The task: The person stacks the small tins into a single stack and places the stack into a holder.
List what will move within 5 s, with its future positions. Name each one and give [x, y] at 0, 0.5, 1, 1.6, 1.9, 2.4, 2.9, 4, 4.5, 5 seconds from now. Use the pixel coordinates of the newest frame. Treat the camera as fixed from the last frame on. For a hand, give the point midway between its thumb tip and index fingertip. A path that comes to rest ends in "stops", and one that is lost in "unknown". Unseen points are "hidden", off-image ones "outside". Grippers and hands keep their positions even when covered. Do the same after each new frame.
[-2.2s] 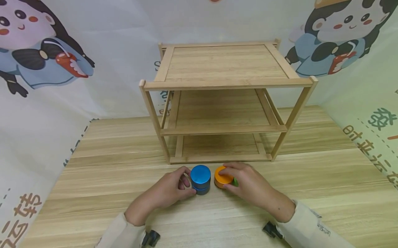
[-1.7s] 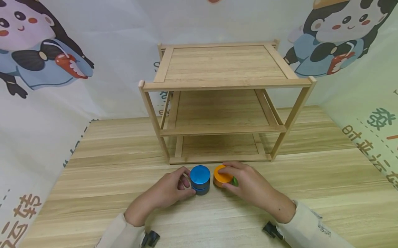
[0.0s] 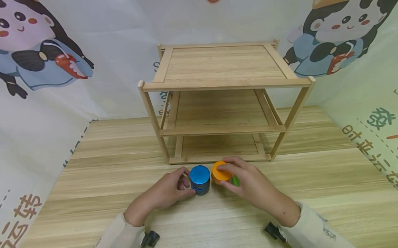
orange round tin: [221, 173] [221, 171] [220, 169] [215, 168] [212, 167] [208, 166] [205, 168] [201, 169] stops
right hand: [213, 172] [213, 171] [213, 170] [208, 169] [205, 168] [200, 169] [197, 170] [194, 171] [193, 170] [200, 169]

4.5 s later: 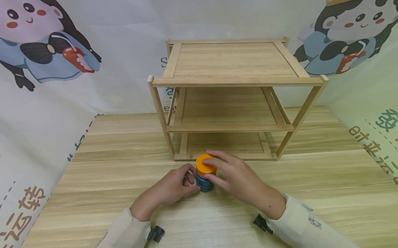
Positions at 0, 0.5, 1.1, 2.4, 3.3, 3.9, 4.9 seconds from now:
right hand: [200, 167] [206, 166] [220, 166] [233, 173] [236, 176] stops

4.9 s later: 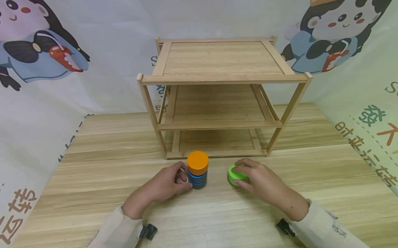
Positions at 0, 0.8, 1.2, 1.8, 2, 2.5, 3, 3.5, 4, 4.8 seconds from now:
green round tin: [238, 175] [236, 170] [236, 169] [234, 168] [233, 167] [231, 165] [226, 163] [222, 161] [216, 160] [206, 156]
right hand: [226, 173] [225, 170] [225, 169] [223, 168] [222, 168] [220, 167] [216, 166] [212, 165] [206, 164] [197, 160]

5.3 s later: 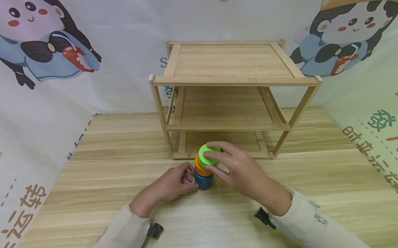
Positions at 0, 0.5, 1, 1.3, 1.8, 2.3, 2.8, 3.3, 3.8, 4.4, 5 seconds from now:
orange round tin: [202, 168] [202, 168] [202, 168] [202, 168] [202, 168] [202, 168] [202, 168] [209, 171] [209, 172] [212, 173] [216, 173]
left hand: [193, 176] [192, 176] [193, 176] [193, 176] [192, 175] [194, 170] [196, 169] [196, 169] [197, 170] [199, 168] [200, 160]
right hand: [200, 160] [198, 158] [199, 156] [207, 151] [218, 143] [213, 154] [205, 169] [202, 171] [202, 174] stops

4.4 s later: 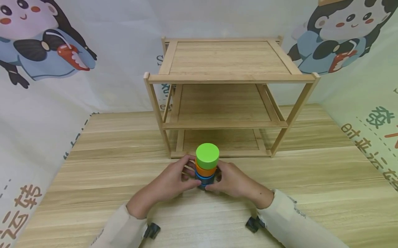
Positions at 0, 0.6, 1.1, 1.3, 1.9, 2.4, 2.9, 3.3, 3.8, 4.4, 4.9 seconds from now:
blue stacked round tins: [205, 181] [206, 181] [207, 182] [207, 180] [212, 177] [215, 173] [218, 165] [220, 155] [222, 140] [225, 117] [229, 97]
orange round tin: [206, 172] [206, 171] [206, 170] [206, 170] [212, 166] [216, 160] [220, 151] [223, 138] [226, 120] [231, 92] [236, 68]
green round tin: [207, 156] [207, 156] [206, 155] [206, 155] [208, 151] [211, 145] [217, 134] [220, 119] [225, 96] [232, 63] [237, 31]
left hand: [196, 167] [197, 159] [198, 159] [198, 158] [201, 153] [205, 147] [210, 137] [213, 124] [218, 102] [225, 70] [231, 43]
right hand: [199, 173] [200, 173] [201, 173] [201, 173] [205, 169] [209, 165] [212, 158] [215, 149] [216, 135] [222, 113] [224, 95]

